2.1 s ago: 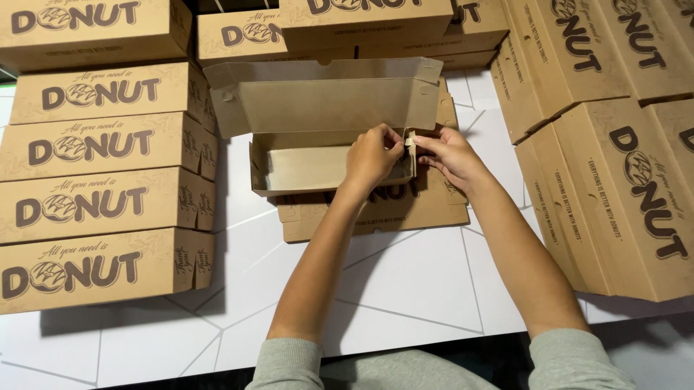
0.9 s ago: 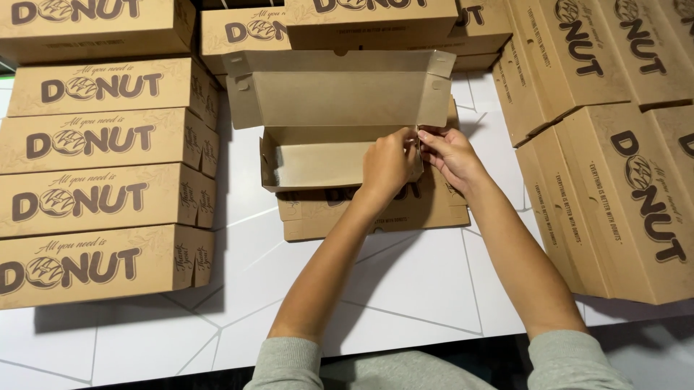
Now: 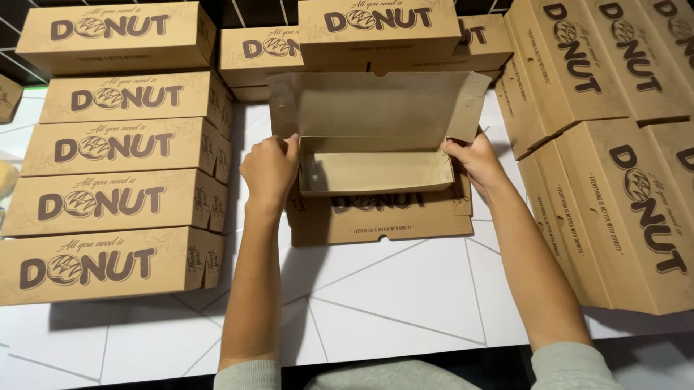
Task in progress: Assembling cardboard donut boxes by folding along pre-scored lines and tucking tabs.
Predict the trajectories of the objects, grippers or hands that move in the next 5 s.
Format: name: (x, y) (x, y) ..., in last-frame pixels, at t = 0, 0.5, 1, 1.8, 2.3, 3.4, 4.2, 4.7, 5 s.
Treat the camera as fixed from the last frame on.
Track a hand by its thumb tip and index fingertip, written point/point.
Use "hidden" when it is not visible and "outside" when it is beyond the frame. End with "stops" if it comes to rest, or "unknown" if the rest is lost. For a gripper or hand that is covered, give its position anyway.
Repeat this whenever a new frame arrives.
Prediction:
brown cardboard donut box: (375, 135) (385, 135) (388, 135) (391, 142) (391, 143) (387, 143) (364, 133) (361, 130) (335, 136)
left hand: (291, 138)/(287, 157) (306, 157)/(300, 155) (315, 172)/(306, 166) (310, 163)/(313, 171) (313, 163)/(315, 174) (312, 161)/(308, 167) (301, 153)/(282, 151) (326, 147)/(317, 125) (366, 154)/(365, 135)
right hand: (438, 151)/(447, 124) (354, 167)/(345, 153) (334, 169)/(315, 146) (330, 183)/(315, 151) (330, 182)/(316, 149) (329, 176)/(313, 152) (452, 119)/(479, 82) (448, 106)/(462, 67) (428, 118)/(427, 84)

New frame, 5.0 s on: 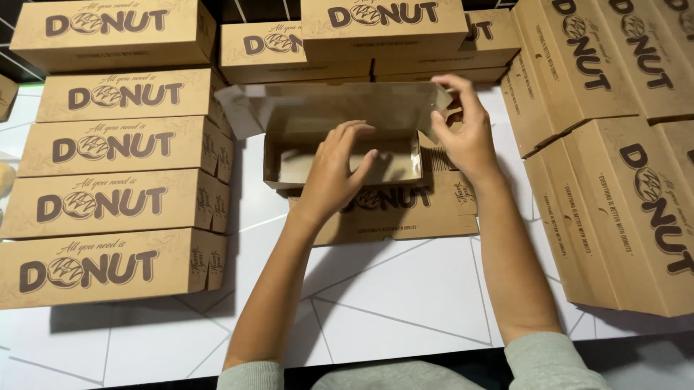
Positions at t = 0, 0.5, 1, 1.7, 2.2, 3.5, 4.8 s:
brown cardboard donut box: (342, 133) (300, 157) (300, 145) (299, 147) (300, 144) (365, 141) (439, 137)
left hand: (373, 152)/(372, 132) (390, 152)/(376, 152) (384, 153)/(378, 151) (386, 156)/(383, 154) (390, 152)/(390, 150) (316, 129)/(332, 116) (359, 154)/(357, 148)
right hand: (437, 115)/(436, 81) (395, 157)/(372, 131) (408, 147)/(407, 139) (396, 150)/(396, 144) (400, 150)/(398, 140) (450, 123)/(458, 123) (368, 159)/(372, 143)

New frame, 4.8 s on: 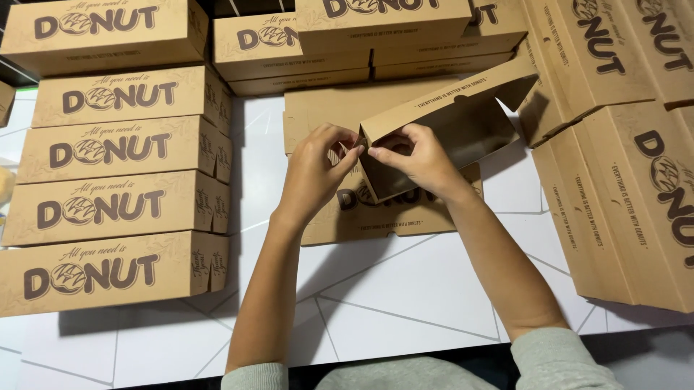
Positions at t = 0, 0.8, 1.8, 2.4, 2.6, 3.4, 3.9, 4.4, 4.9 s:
brown cardboard donut box: (442, 130) (437, 126) (371, 134) (370, 140) (368, 137) (375, 132) (376, 146) stops
left hand: (359, 150)/(357, 144) (361, 149)/(350, 140) (273, 134)/(275, 111) (272, 131)/(275, 115) (274, 132)/(273, 102) (283, 134)/(283, 92) (296, 122)/(309, 111) (341, 142)/(316, 121) (367, 153)/(357, 122)
right hand: (368, 155)/(372, 138) (371, 152)/(357, 138) (470, 107)/(457, 79) (469, 120)/(457, 81) (462, 111)/(444, 84) (476, 126)/(452, 83) (446, 135)/(446, 97) (409, 133)/(421, 114) (381, 150)/(386, 118)

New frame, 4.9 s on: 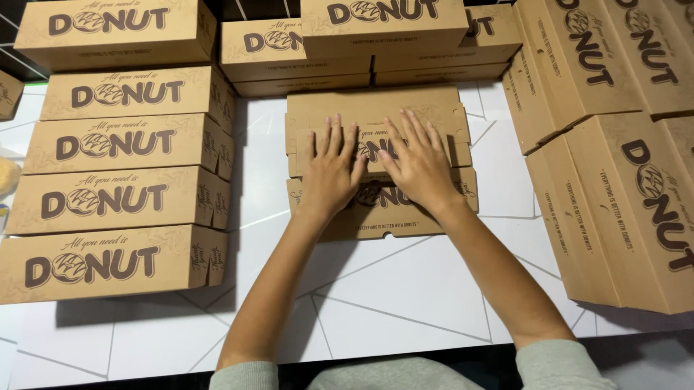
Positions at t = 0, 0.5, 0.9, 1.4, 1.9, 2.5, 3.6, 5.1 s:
brown cardboard donut box: (375, 152) (376, 152) (370, 156) (372, 146) (186, 66) (97, 82) (102, 78) (102, 78)
flat cardboard donut box blank: (382, 192) (382, 192) (382, 192) (382, 192) (382, 192) (382, 192) (381, 162) (381, 167)
left hand: (365, 154)/(356, 124) (320, 157)/(290, 129) (285, 155)/(301, 141) (339, 165)/(317, 159) (148, 90)/(173, 101) (118, 103)/(34, 109) (375, 238)/(377, 205) (298, 174)/(304, 163)
right hand: (380, 151)/(385, 121) (434, 150)/(455, 122) (434, 151)/(453, 117) (437, 146)/(461, 130) (432, 164)/(426, 130) (434, 172)/(420, 144) (392, 240)/(389, 207) (468, 169)/(465, 152)

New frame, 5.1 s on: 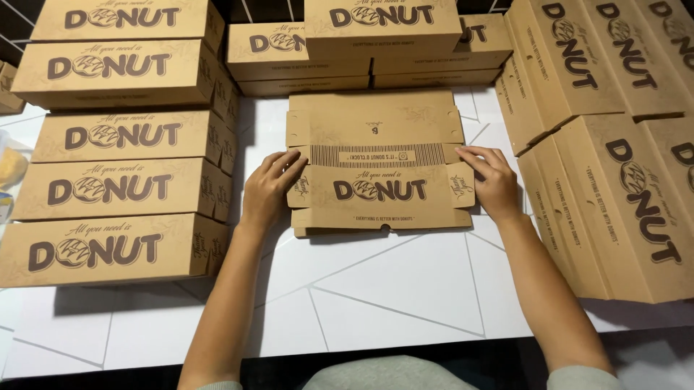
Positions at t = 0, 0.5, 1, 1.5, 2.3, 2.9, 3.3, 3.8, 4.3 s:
flat cardboard donut box blank: (377, 157) (400, 103) (388, 134) (381, 157) (382, 156) (379, 150) (376, 143) (380, 143) (382, 142)
left hand: (298, 171)/(304, 161) (279, 106)/(296, 80) (291, 125)/(285, 129) (292, 135)/(282, 130) (300, 227)/(292, 220) (307, 223)/(304, 213) (303, 195)/(300, 189) (313, 201)/(307, 183) (305, 209)/(311, 189)
right hand: (461, 170)/(458, 153) (525, 106)/(524, 91) (472, 112)/(475, 120) (448, 129)/(451, 124) (467, 201)/(483, 223) (451, 209)/(464, 217) (454, 189)/(457, 189) (452, 188)/(449, 185) (453, 192)/(450, 183)

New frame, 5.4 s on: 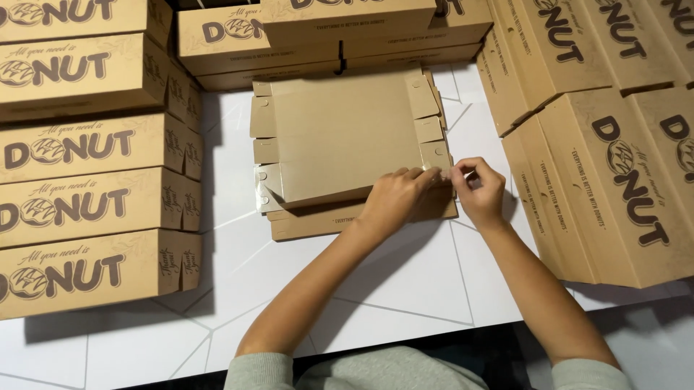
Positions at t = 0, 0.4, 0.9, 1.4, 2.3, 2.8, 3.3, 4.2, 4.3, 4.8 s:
left hand: (425, 185)/(433, 174) (425, 187)/(432, 173) (425, 188)/(431, 167) (424, 187)/(427, 167) (422, 189)/(428, 173) (417, 193)/(424, 178) (243, 191)/(244, 194) (271, 188)/(278, 196) stops
right hand: (453, 167)/(453, 171) (457, 163)/(459, 171) (452, 168)/(445, 168) (448, 169)/(440, 173) (444, 172)/(443, 175) (437, 178)/(437, 186) (423, 182)/(431, 178) (295, 210)/(285, 192) stops

